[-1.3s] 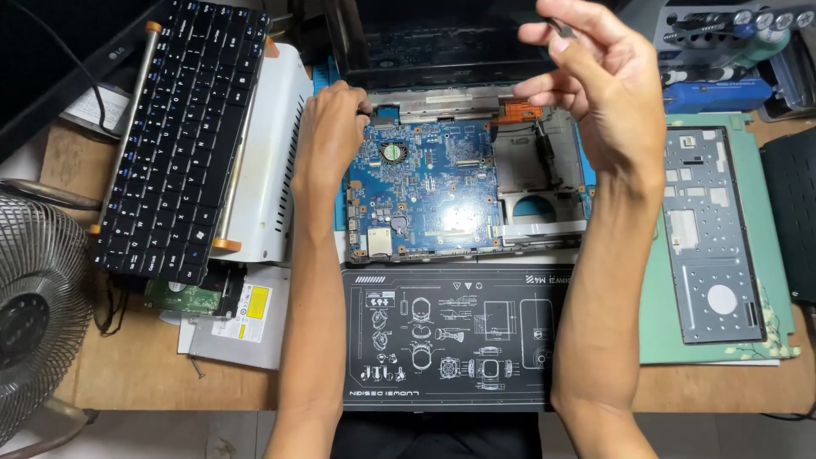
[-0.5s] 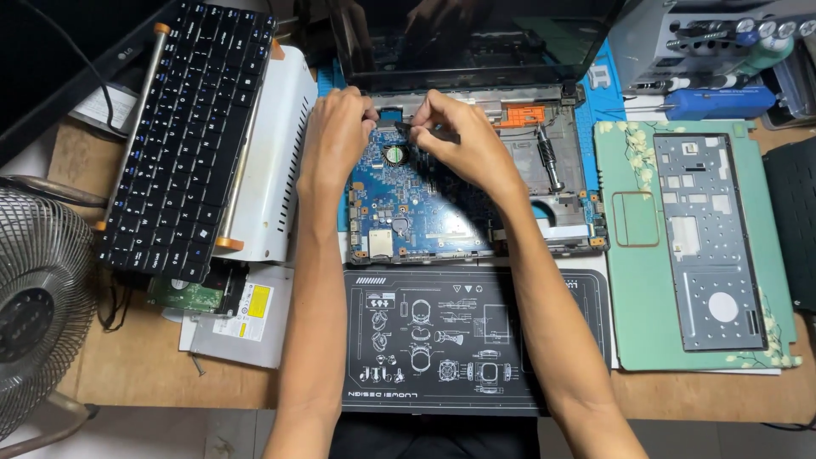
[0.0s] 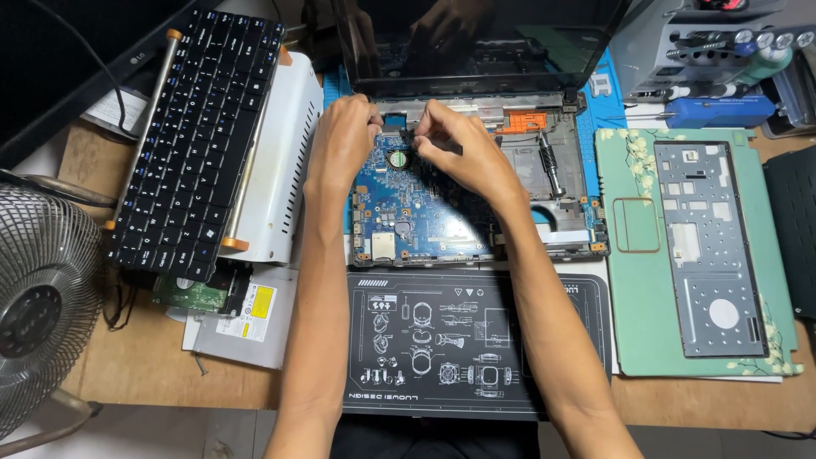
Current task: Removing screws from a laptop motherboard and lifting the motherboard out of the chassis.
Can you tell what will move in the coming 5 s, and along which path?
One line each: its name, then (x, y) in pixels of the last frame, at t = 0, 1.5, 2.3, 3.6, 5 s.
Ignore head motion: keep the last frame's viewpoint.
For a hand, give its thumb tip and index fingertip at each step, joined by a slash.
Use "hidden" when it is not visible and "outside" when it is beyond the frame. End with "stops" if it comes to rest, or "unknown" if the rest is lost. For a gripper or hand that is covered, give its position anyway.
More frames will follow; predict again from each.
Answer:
black plastic spudger: (436, 136) (421, 151) (420, 152) (434, 145) (446, 135)
left hand: (375, 131)/(377, 134) (374, 130)/(374, 140) (380, 120)/(380, 128) (386, 113)/(381, 125) (380, 124)/(381, 124)
right hand: (413, 145)/(419, 140) (410, 151)/(411, 153) (406, 147)/(410, 145) (402, 133)/(408, 134) (416, 120)/(426, 135)

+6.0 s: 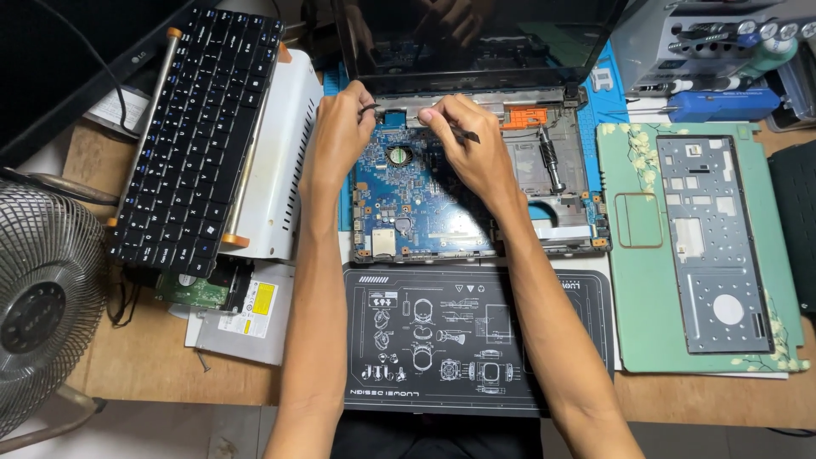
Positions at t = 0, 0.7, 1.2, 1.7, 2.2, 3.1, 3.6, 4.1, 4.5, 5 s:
black plastic spudger: (449, 126) (594, 80) (564, 116) (592, 86) (526, 203) (545, 236) (630, 220) (639, 236) (663, 214) (632, 227)
left hand: (370, 111)/(371, 108) (403, 97)/(404, 95) (423, 114)/(423, 117) (492, 206)/(483, 205) (475, 219)/(457, 210) (477, 222)/(461, 205) (521, 230)/(499, 214) (513, 236)/(508, 233) (530, 235)/(520, 236) (535, 231)/(520, 227)
right hand: (423, 112)/(431, 132) (578, 109)/(574, 115) (560, 141)/(575, 129) (587, 89)/(598, 96) (510, 207)/(504, 198) (538, 238)/(532, 243) (621, 225)/(619, 203) (635, 241)/(633, 210) (640, 231)/(638, 221) (608, 227)/(614, 223)

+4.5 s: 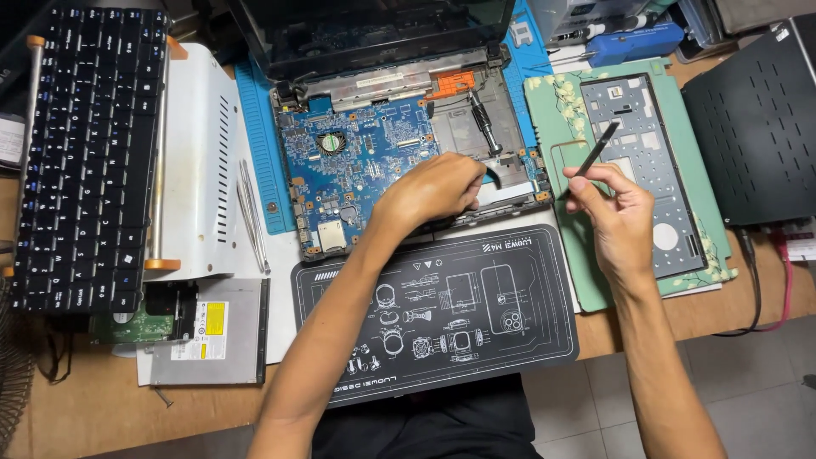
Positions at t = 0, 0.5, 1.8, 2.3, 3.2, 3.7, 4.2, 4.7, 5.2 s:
black plastic spudger: (592, 158) (566, 176) (509, 205) (504, 212) (579, 173) (528, 193) (522, 205) (605, 154) (562, 176)
right hand: (573, 179)/(571, 170) (544, 180)/(549, 175) (515, 200)/(517, 208) (524, 204)/(516, 210) (545, 177)/(562, 174) (521, 192)/(522, 189) (526, 207)/(508, 206) (569, 160)/(572, 153) (536, 181)/(541, 176)

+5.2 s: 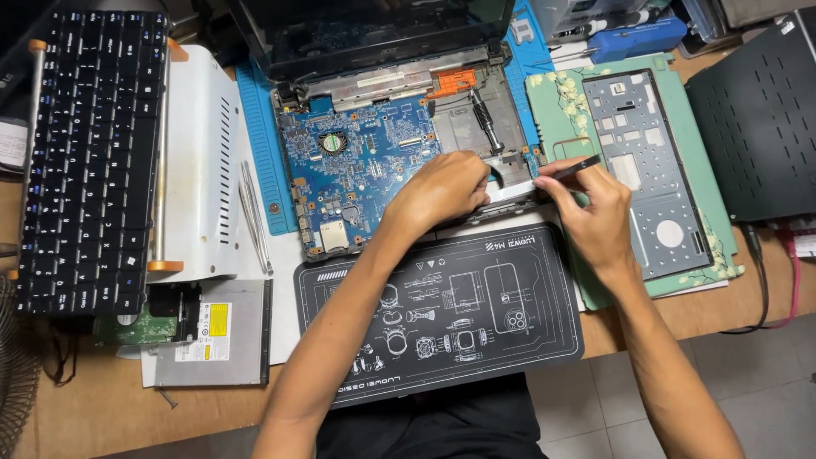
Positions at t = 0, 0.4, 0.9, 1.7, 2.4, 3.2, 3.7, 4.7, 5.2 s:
black plastic spudger: (565, 172) (521, 183) (508, 186) (511, 187) (505, 186) (505, 175) (514, 165) (496, 134) (499, 137)
white flat ribbon cable: (505, 191) hidden hidden hidden hidden (516, 188) (520, 183) (506, 145) (512, 145)
left hand: (482, 200)/(474, 200) (512, 202)/(521, 178) (490, 195)/(505, 177) (490, 189)/(510, 180) (481, 197)/(500, 171) (499, 196)/(490, 193) (516, 183)/(504, 192) (488, 164)/(482, 166) (492, 165)/(487, 166)
right hand: (539, 177)/(543, 173) (519, 190)/(516, 185) (548, 181)/(545, 165) (543, 185)/(538, 172) (545, 185)/(540, 172) (542, 188)/(539, 178) (541, 187)/(536, 177) (546, 154)/(535, 140) (529, 152)/(527, 147)

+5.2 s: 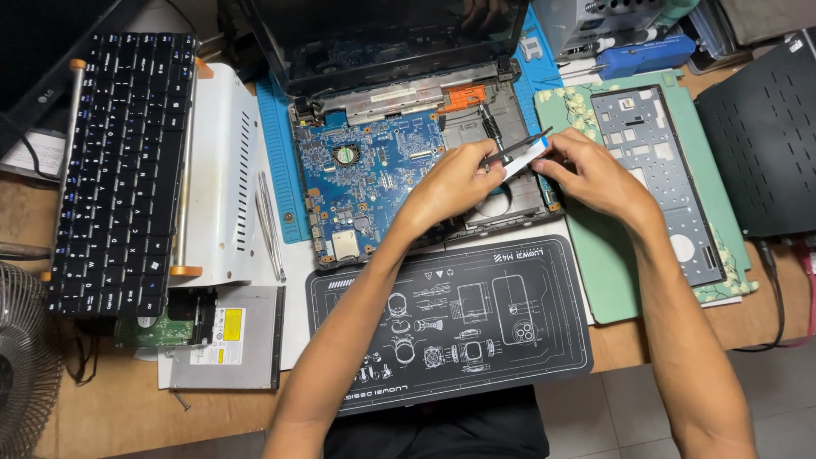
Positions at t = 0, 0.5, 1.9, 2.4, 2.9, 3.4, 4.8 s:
black plastic spudger: (507, 152) (505, 138) (410, 164) (199, 337) (197, 342) (304, 257) (574, 120)
white flat ribbon cable: (520, 159) (520, 143) (441, 221) (263, 341) (231, 310) hidden hidden
small blue USB circuit board: (548, 187) (559, 166) (432, 183) (280, 317) (245, 324) (234, 329) (234, 329)
left hand: (501, 178)/(496, 179) (504, 157)/(494, 169) (406, 177)/(410, 177) (225, 334)/(231, 332) (208, 345)/(222, 334) (324, 291)/(290, 231) (290, 124)/(305, 109)
right hand: (537, 166)/(536, 161) (568, 133)/(564, 133) (417, 200)/(410, 180) (259, 318)/(255, 311) (250, 318)/(224, 315) (315, 282)/(302, 265) (486, 139)/(506, 123)

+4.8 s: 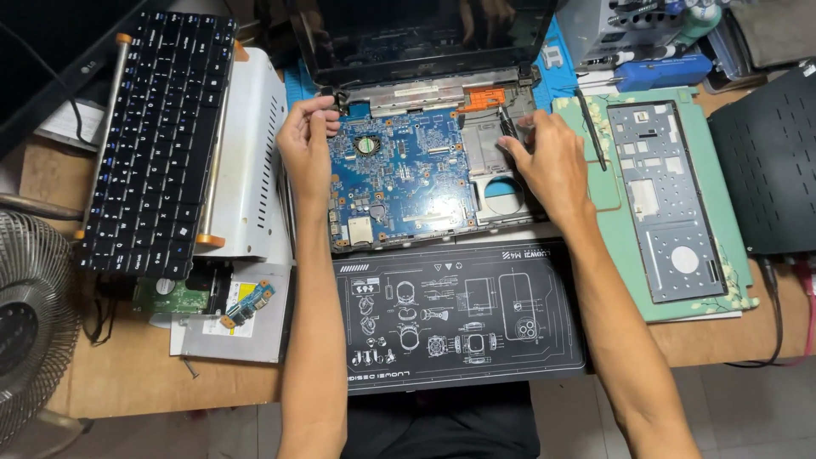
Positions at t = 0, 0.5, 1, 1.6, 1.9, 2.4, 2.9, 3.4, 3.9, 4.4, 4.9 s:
black and silver precision screwdriver: (510, 130) (494, 94) (336, 73) (350, 29) (377, 41) (394, 70) (391, 79) (390, 84) (376, 88) (388, 85) (395, 81)
left hand: (317, 112)/(332, 99) (311, 111)/(325, 102) (301, 114)/(317, 106) (303, 115)/(321, 109) stops
right hand: (503, 141)/(522, 127) (493, 102)/(497, 98) (335, 84)/(336, 75) (343, 35)/(332, 25) (369, 35)/(358, 28) (413, 20)/(397, 78) (362, 82)/(378, 73) (382, 84)/(359, 65) (375, 73)/(344, 75) (397, 32)/(388, 87) (355, 71)/(388, 77)

